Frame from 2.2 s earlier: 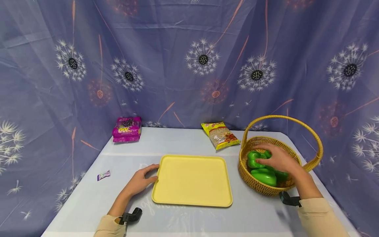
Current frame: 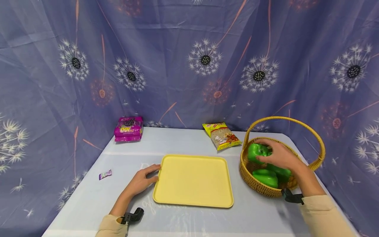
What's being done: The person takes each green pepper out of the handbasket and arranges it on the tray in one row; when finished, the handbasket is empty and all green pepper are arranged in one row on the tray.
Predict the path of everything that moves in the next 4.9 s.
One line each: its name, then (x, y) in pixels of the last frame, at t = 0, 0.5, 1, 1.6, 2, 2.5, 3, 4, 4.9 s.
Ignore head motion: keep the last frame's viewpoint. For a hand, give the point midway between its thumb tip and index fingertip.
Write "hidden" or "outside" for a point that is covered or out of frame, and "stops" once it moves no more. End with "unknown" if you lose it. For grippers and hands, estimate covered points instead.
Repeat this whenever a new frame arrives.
green bell pepper: (258, 153) (254, 152) (250, 151) (240, 149) (233, 148) (226, 150) (216, 150) (199, 151) (183, 155)
right hand: (256, 151) (253, 150) (248, 149) (237, 148) (230, 147) (223, 147) (213, 146) (197, 147) (179, 152)

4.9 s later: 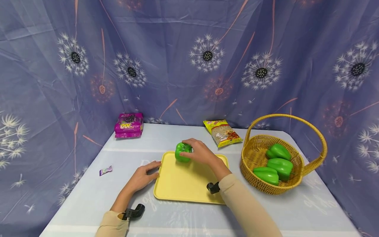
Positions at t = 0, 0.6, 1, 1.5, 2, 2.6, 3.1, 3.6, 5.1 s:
green bell pepper: (184, 152) (173, 151) (170, 151) stops
right hand: (180, 149) (170, 149) (167, 148) (165, 147) (173, 142) (192, 137) (206, 140) (223, 143) (268, 142)

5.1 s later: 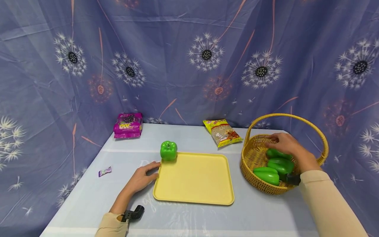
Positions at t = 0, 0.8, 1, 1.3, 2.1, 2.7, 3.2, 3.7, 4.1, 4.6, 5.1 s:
green bell pepper: (278, 153) (275, 151) (274, 149) (271, 149) (263, 145) (260, 146) (254, 145) (244, 144) (236, 145) (232, 143) (223, 144)
right hand: (268, 142) (273, 150) (272, 147) (270, 145) (265, 142) (264, 144) (258, 143) (248, 142) (240, 145) (235, 144) (226, 144)

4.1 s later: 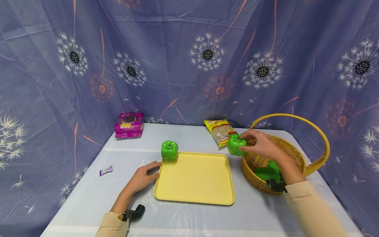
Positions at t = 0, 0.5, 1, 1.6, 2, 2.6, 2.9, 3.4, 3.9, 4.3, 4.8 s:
green bell pepper: (237, 145) (233, 143) (224, 144) (211, 145) (204, 147) (196, 148) (190, 150) (185, 151) stops
right hand: (241, 145) (236, 144) (227, 144) (214, 146) (207, 148) (198, 149) (192, 150) (186, 152) (190, 149) (200, 148) (216, 150)

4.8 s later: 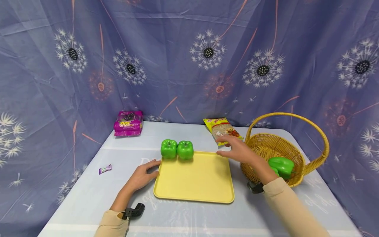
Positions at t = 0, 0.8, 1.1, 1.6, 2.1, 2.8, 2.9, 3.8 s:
green bell pepper: (281, 166) (281, 166) (281, 166) (281, 166) (280, 165) (277, 163) (277, 163) (278, 156)
right hand: (216, 149) (243, 149) (254, 151) (269, 156) (277, 161) (279, 166) (279, 166) (279, 152)

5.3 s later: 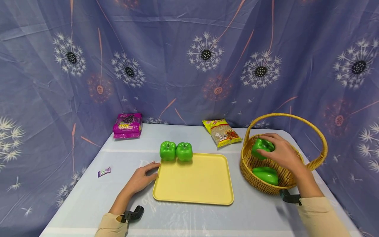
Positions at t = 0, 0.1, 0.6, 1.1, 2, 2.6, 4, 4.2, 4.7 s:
green bell pepper: (263, 149) (261, 149) (254, 147) (249, 145) (226, 146) (212, 150) (200, 153) stops
right hand: (260, 144) (258, 145) (250, 144) (245, 142) (221, 144) (207, 148) (194, 151) (197, 150) (204, 147)

